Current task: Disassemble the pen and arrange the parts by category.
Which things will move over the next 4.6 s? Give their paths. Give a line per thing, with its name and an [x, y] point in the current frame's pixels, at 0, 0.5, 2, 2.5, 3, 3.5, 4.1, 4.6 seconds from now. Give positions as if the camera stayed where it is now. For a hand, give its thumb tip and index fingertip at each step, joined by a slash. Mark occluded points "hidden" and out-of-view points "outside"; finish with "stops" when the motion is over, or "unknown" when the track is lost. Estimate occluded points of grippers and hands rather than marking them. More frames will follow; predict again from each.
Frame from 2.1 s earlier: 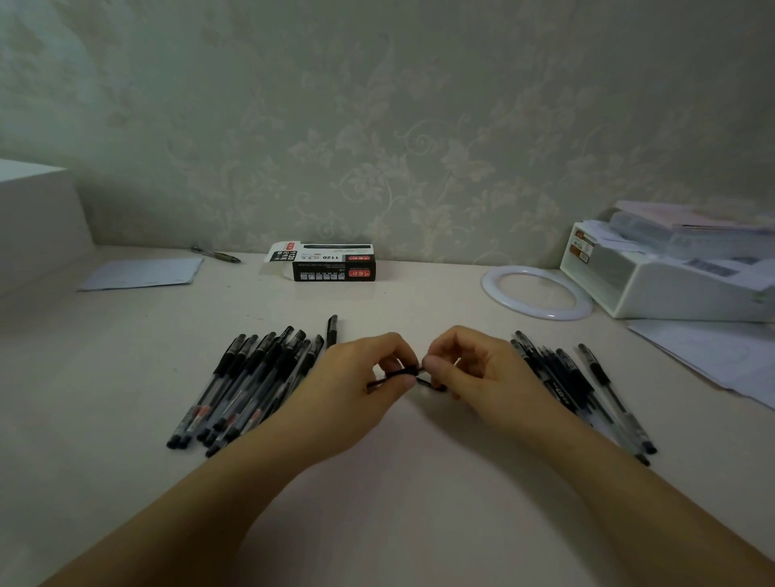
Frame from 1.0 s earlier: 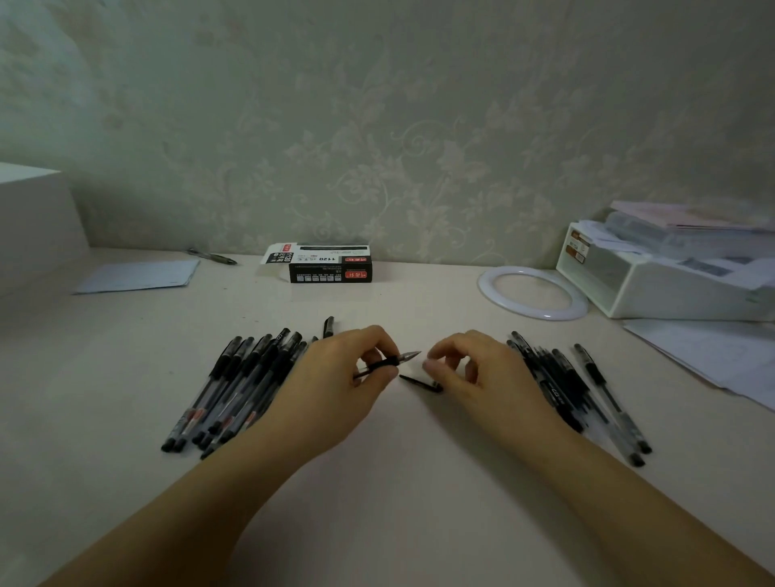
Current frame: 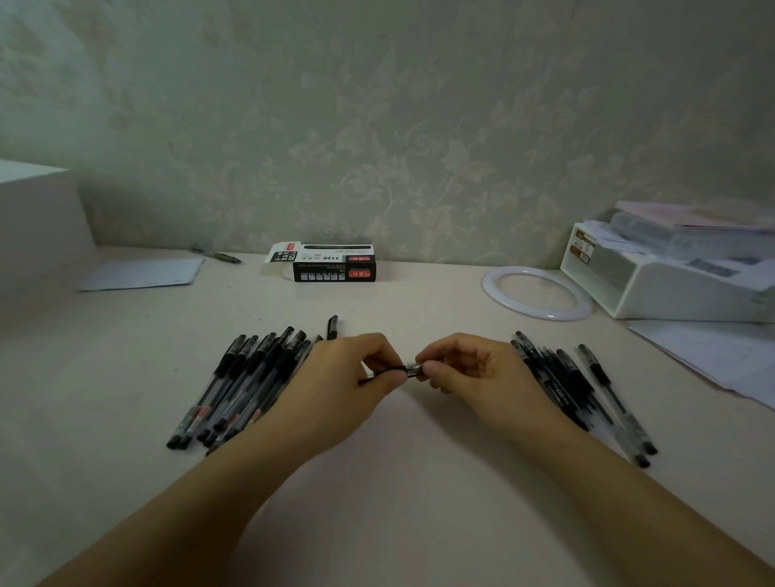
black gel pen with clear barrel: [373, 378] [373, 377] [272, 342] hidden hidden hidden hidden hidden
clear pen barrel with black grip: hidden hidden hidden hidden [527, 342] [421, 354] [398, 362] [381, 345]
clear pen cap with black clip: hidden hidden hidden hidden [514, 325] [450, 326] [433, 350] [437, 340]
left hand: [404, 371]/[404, 374] [406, 372]/[408, 376] [284, 334]/[268, 332] [388, 374]/[382, 374] [391, 371]/[389, 373] [423, 359]/[412, 365] [418, 360]/[405, 371] [414, 344]/[377, 354]
right hand: [425, 369]/[417, 361] [425, 370]/[417, 362] [439, 363]/[430, 354] [523, 356]/[541, 364] [524, 341]/[544, 368] [425, 346]/[417, 350] [416, 349]/[418, 361] [438, 346]/[443, 341]

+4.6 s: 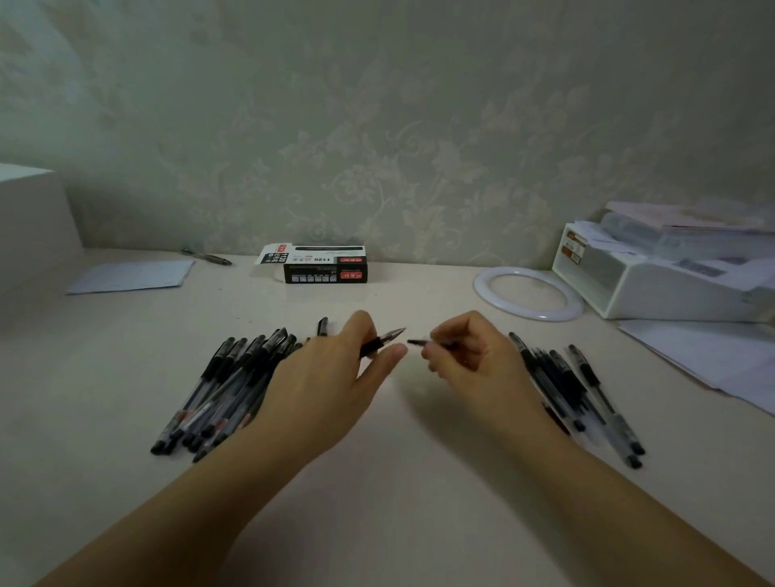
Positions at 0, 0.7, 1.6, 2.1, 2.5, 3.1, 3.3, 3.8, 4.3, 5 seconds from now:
clear pen barrel with black grip: [369, 347] [377, 370] [398, 371] [398, 370] [398, 368] [394, 359] [391, 353] [394, 356] [394, 358] [379, 352]
clear pen cap with black clip: [425, 343] [413, 380] stops
small silver pen tip cone: [395, 333] [406, 369] [407, 370] [408, 369] [410, 368] [428, 341] [423, 358] [411, 401] stops
thin black ink refill: hidden hidden hidden hidden hidden [407, 352] [401, 347] [405, 350] [457, 329] [482, 356]
left hand: [402, 346]/[365, 356] [406, 370]/[399, 372] [398, 364]/[399, 391] [399, 363]/[397, 395] [398, 362]/[398, 394] [390, 352]/[392, 387] [385, 348]/[386, 383] [390, 350]/[390, 384] [392, 352]/[392, 385] [377, 346]/[376, 374]
right hand: [427, 347]/[432, 342] [405, 360]/[404, 374] [408, 362]/[407, 369] [409, 360]/[405, 372] [409, 359]/[408, 366] [429, 339]/[420, 340] [431, 344]/[434, 352] [407, 365]/[406, 366] [503, 304]/[490, 307] [463, 359]/[465, 360]

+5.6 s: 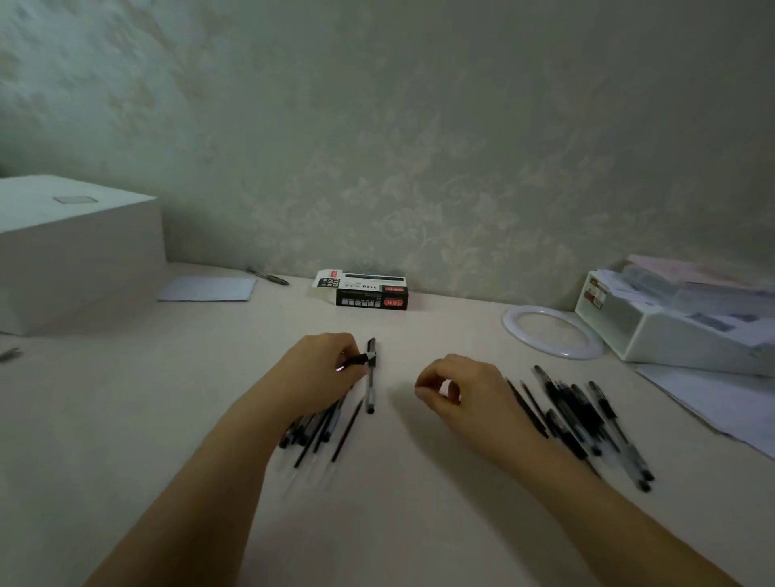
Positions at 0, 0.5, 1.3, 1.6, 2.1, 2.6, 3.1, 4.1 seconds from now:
clear pen barrel with black grip: [354, 361] [347, 362] [409, 377] [411, 359] [429, 381] [433, 381] [433, 381] [430, 375]
thin black ink refill: [346, 433] [330, 443] [437, 387] [462, 347] [503, 355] [501, 357] [501, 358] [478, 348]
left hand: [366, 359]/[358, 362] [354, 363]/[345, 370] [425, 379]/[420, 395] [431, 357]/[433, 369] [449, 377]/[460, 372] [451, 378]/[465, 375] [448, 379]/[461, 378] [444, 371]/[456, 368]
right hand: [418, 390]/[417, 391] [372, 428]/[349, 428] [465, 395]/[452, 387] [466, 350]/[465, 369] [504, 342]/[485, 358] [503, 345]/[484, 359] [501, 342]/[486, 359] [444, 384]/[443, 379]

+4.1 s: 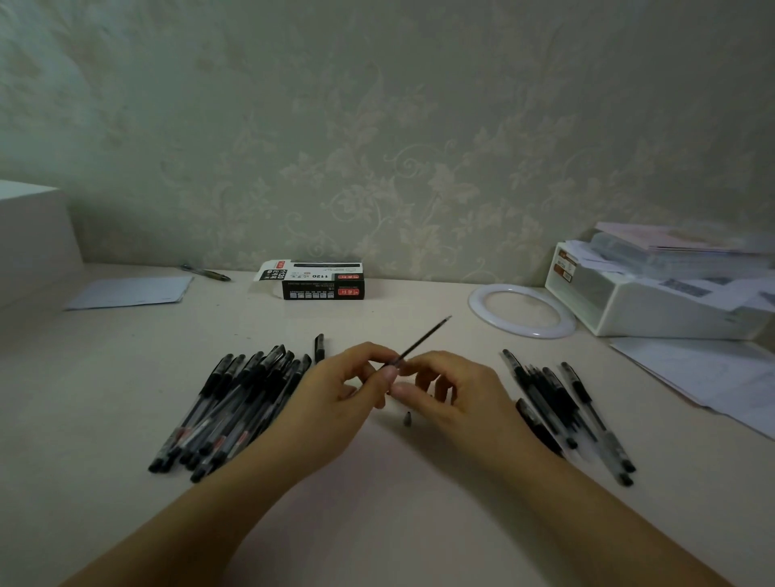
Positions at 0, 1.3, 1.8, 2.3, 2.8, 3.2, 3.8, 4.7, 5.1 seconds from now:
clear pen barrel with black grip: [377, 375] [369, 392] [368, 397] [367, 397] [368, 397] [367, 396] [366, 392] [353, 385] [362, 392]
clear pen cap with black clip: [411, 399] [411, 399] [411, 399] [411, 399] [411, 399] [411, 399] [411, 399] [412, 380] [412, 383]
small silver pen tip cone: [408, 419] [424, 372] [404, 391] [405, 390] [407, 390] [406, 389] [405, 386] [388, 379] hidden
thin black ink refill: [418, 343] [408, 375] hidden hidden hidden hidden hidden hidden hidden
left hand: [392, 370]/[407, 365] [397, 382]/[415, 378] [399, 393]/[409, 391] [398, 392]/[408, 389] [401, 397]/[410, 392] [399, 393]/[408, 391] [397, 393]/[404, 389] [375, 381]/[386, 382] [383, 394]/[391, 384]
right hand: [392, 385]/[395, 378] [421, 365]/[422, 362] [406, 385]/[405, 394] [405, 380]/[410, 404] [406, 374]/[412, 408] [406, 375]/[412, 405] [408, 378]/[409, 401] [417, 382]/[413, 380] [405, 387]/[400, 383]

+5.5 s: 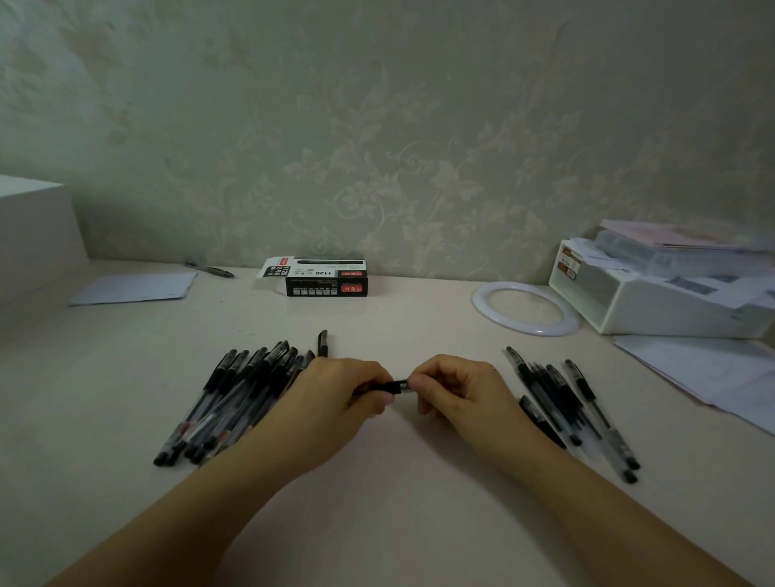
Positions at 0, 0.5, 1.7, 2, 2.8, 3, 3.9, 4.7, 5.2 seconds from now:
clear pen barrel with black grip: [369, 389] [369, 388] [254, 352] hidden hidden hidden hidden hidden hidden
clear pen barrel with black grip: hidden hidden hidden hidden hidden hidden [409, 390] [368, 377] [373, 380]
clear pen cap with black clip: hidden hidden hidden hidden hidden hidden [438, 359] [410, 355] [417, 397]
left hand: [392, 389]/[397, 397] [391, 386]/[390, 407] [248, 341]/[244, 349] [346, 353]/[346, 355] [381, 390]/[381, 396] [381, 390]/[381, 399] [410, 372]/[408, 401] [413, 371]/[377, 387] [388, 379]/[382, 375]
right hand: [409, 378]/[406, 393] [408, 377]/[405, 392] [413, 375]/[405, 373] [445, 360]/[442, 356] [520, 386]/[536, 391] [515, 386]/[533, 389] [432, 357]/[422, 371] [422, 352]/[419, 360] [418, 393]/[426, 391]

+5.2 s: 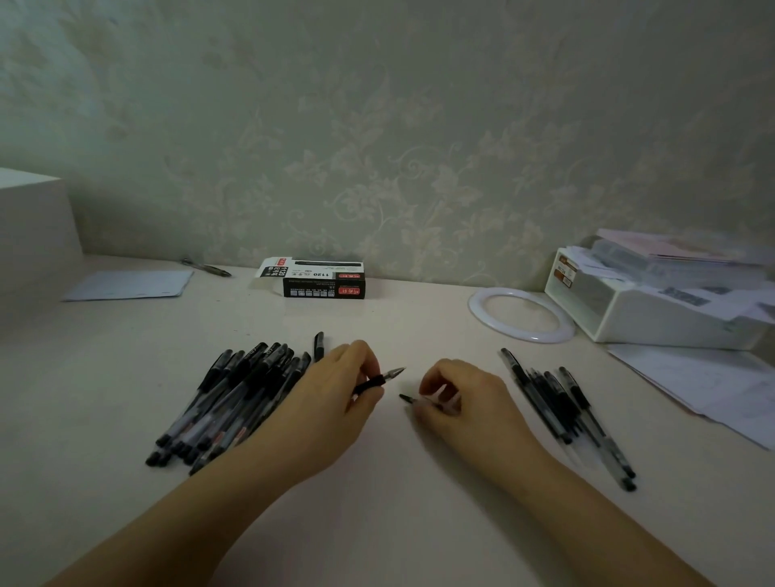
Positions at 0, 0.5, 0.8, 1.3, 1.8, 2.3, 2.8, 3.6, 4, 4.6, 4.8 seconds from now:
clear pen barrel with black grip: [369, 384] [387, 385] [390, 388] [386, 388] [380, 384] [373, 380] [370, 377] [371, 367] [338, 365] [268, 385] [256, 390]
small silver pen tip cone: [395, 373] [407, 385] [408, 389] [409, 389] [428, 367] [464, 342] [402, 418] stops
thin black ink refill: hidden hidden hidden hidden [413, 374] [419, 360] [413, 358] [489, 352] [446, 386] [448, 407] [448, 407]
left hand: [384, 383]/[379, 379] [397, 383]/[400, 390] [402, 386]/[408, 390] [402, 387]/[405, 391] [394, 380]/[397, 389] [386, 373]/[414, 361] [379, 372]/[405, 361] [376, 363]/[395, 353] [356, 361]/[363, 355] [286, 414]/[263, 406] [273, 423]/[252, 408]
right hand: [414, 398]/[422, 396] [409, 381]/[408, 385] [406, 375]/[407, 370] [407, 378]/[408, 389] [426, 363]/[423, 364] [466, 333]/[458, 344] [395, 415]/[397, 409] [495, 329]/[486, 339] [457, 388]/[465, 395] [447, 373]/[452, 375] [445, 375]/[449, 378]

